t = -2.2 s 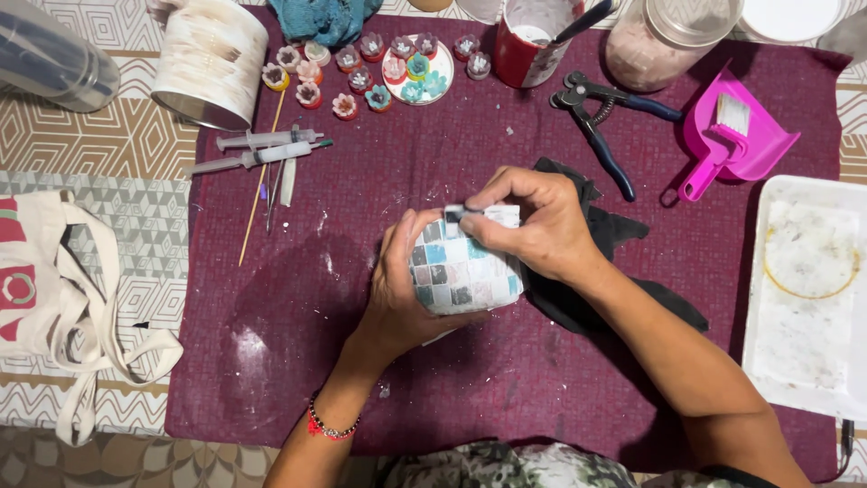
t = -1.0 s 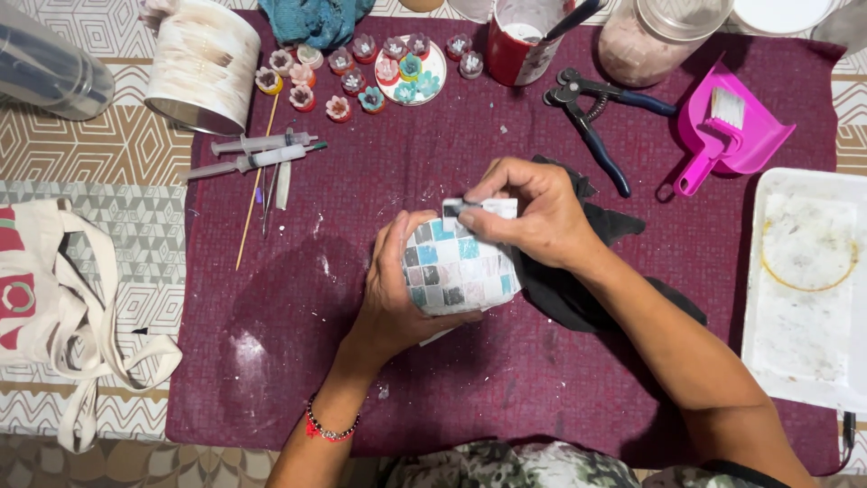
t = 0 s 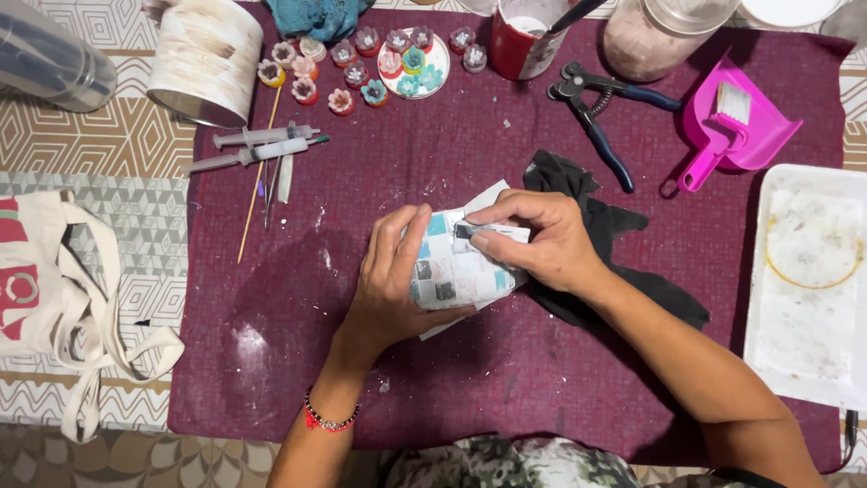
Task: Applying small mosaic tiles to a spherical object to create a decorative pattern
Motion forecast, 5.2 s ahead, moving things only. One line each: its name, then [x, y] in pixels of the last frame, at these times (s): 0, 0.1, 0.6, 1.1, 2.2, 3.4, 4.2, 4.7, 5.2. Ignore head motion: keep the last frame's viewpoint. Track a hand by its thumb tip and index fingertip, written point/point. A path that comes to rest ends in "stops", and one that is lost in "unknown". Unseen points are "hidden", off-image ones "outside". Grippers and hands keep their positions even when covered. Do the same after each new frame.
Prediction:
small plastic scraper card: [490, 235] [492, 249] [494, 253] [492, 252] [481, 256] [477, 246] [478, 247] [496, 255] [494, 255]
right hand: [471, 239]/[469, 223] [472, 255]/[470, 244] [475, 259]/[473, 247] [472, 257]/[472, 248] [459, 261]/[457, 251] [456, 251]/[455, 239] [457, 252]/[455, 242] [477, 261]/[478, 248] [475, 259]/[478, 247]

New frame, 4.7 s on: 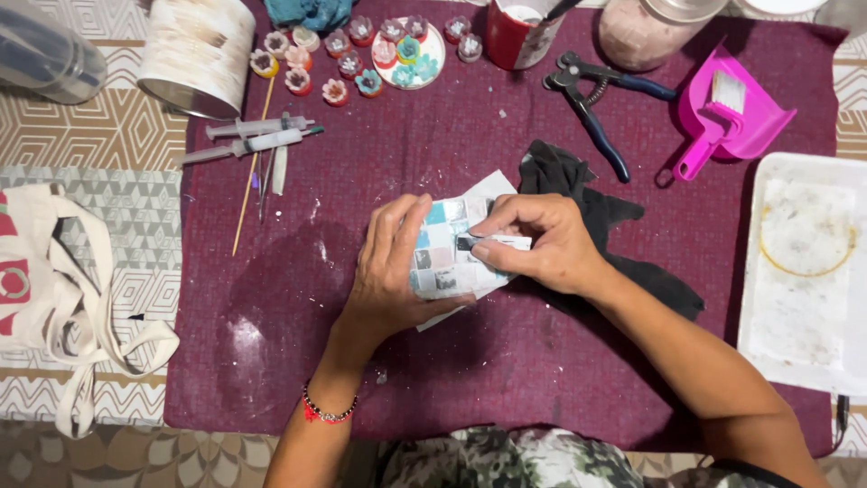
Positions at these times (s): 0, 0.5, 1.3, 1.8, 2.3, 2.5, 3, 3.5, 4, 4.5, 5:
small plastic scraper card: [493, 244] [491, 244] [496, 251] [494, 259] [493, 258] [491, 268] [491, 262] [496, 270] [482, 269] [476, 269] [476, 263]
right hand: [474, 250]/[475, 238] [472, 248]/[475, 236] [477, 256]/[483, 242] [473, 266]/[481, 259] [472, 264]/[479, 254] [469, 274]/[478, 267] [470, 270]/[480, 265] [473, 279]/[483, 273] [458, 276]/[465, 268] [454, 272]/[460, 267] [455, 267]/[462, 257]

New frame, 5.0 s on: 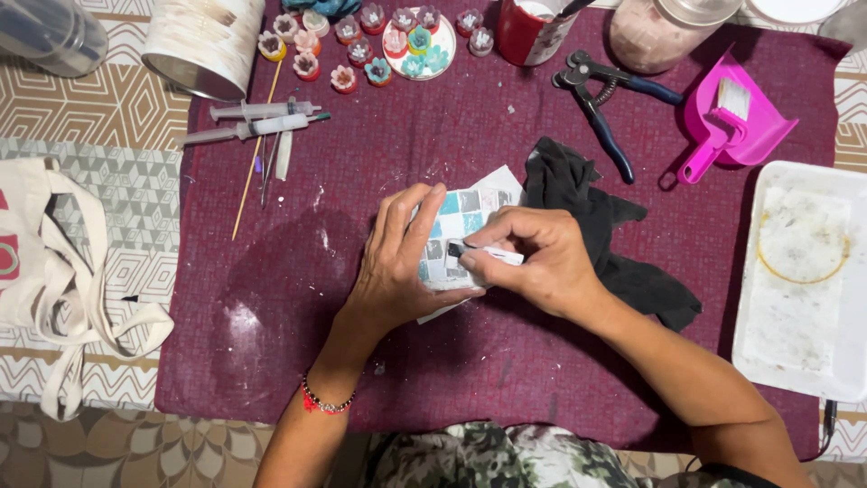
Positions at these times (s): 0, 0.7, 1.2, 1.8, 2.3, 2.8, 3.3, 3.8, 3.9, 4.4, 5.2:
small plastic scraper card: [485, 255] [471, 283] [462, 274] [462, 274] [457, 284] [485, 265] [518, 216] [515, 216] [512, 219] [513, 212] [493, 182]
left hand: [486, 282]/[442, 189] [486, 275]/[436, 186] [486, 274]/[438, 186] [482, 265]/[437, 187] [477, 263]/[435, 188] [486, 298]/[466, 208] [494, 295]/[483, 221] [494, 296]/[487, 219] [491, 295]/[466, 196] [497, 292]/[442, 172] [484, 286]/[419, 173]
right hand: [464, 257]/[471, 248] [484, 303]/[482, 305] [483, 297]/[474, 294] [479, 299]/[473, 294] [475, 302]/[467, 301] [481, 266]/[479, 251] [528, 208]/[521, 201] [524, 211]/[519, 207] [522, 212]/[516, 208] [516, 216]/[508, 197] [477, 180]/[485, 173]

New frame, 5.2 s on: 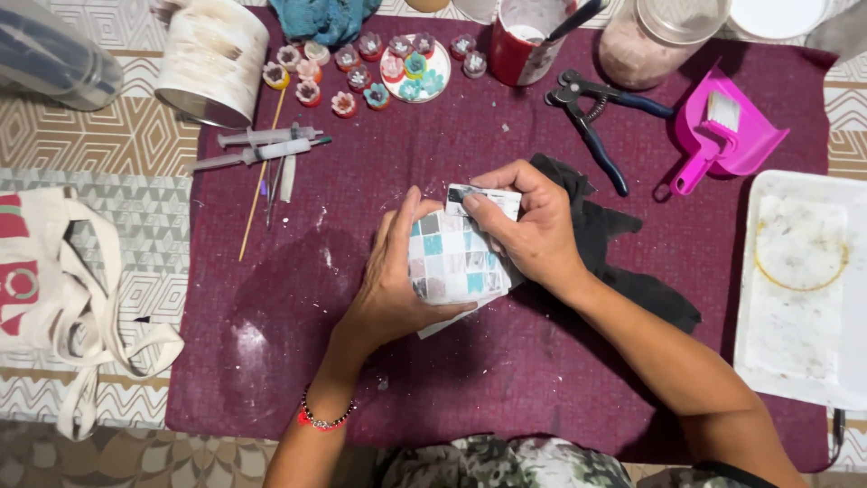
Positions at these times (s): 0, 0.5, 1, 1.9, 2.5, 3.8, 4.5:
small plastic scraper card: [484, 201] [479, 206] [480, 204] [487, 209] [486, 200] [486, 207] [479, 225]
right hand: [468, 199]/[476, 192] [462, 210]/[471, 199] [463, 206]/[473, 200] [467, 214]/[481, 210] [469, 201]/[482, 199] [466, 213]/[481, 207] [461, 233]/[471, 224]

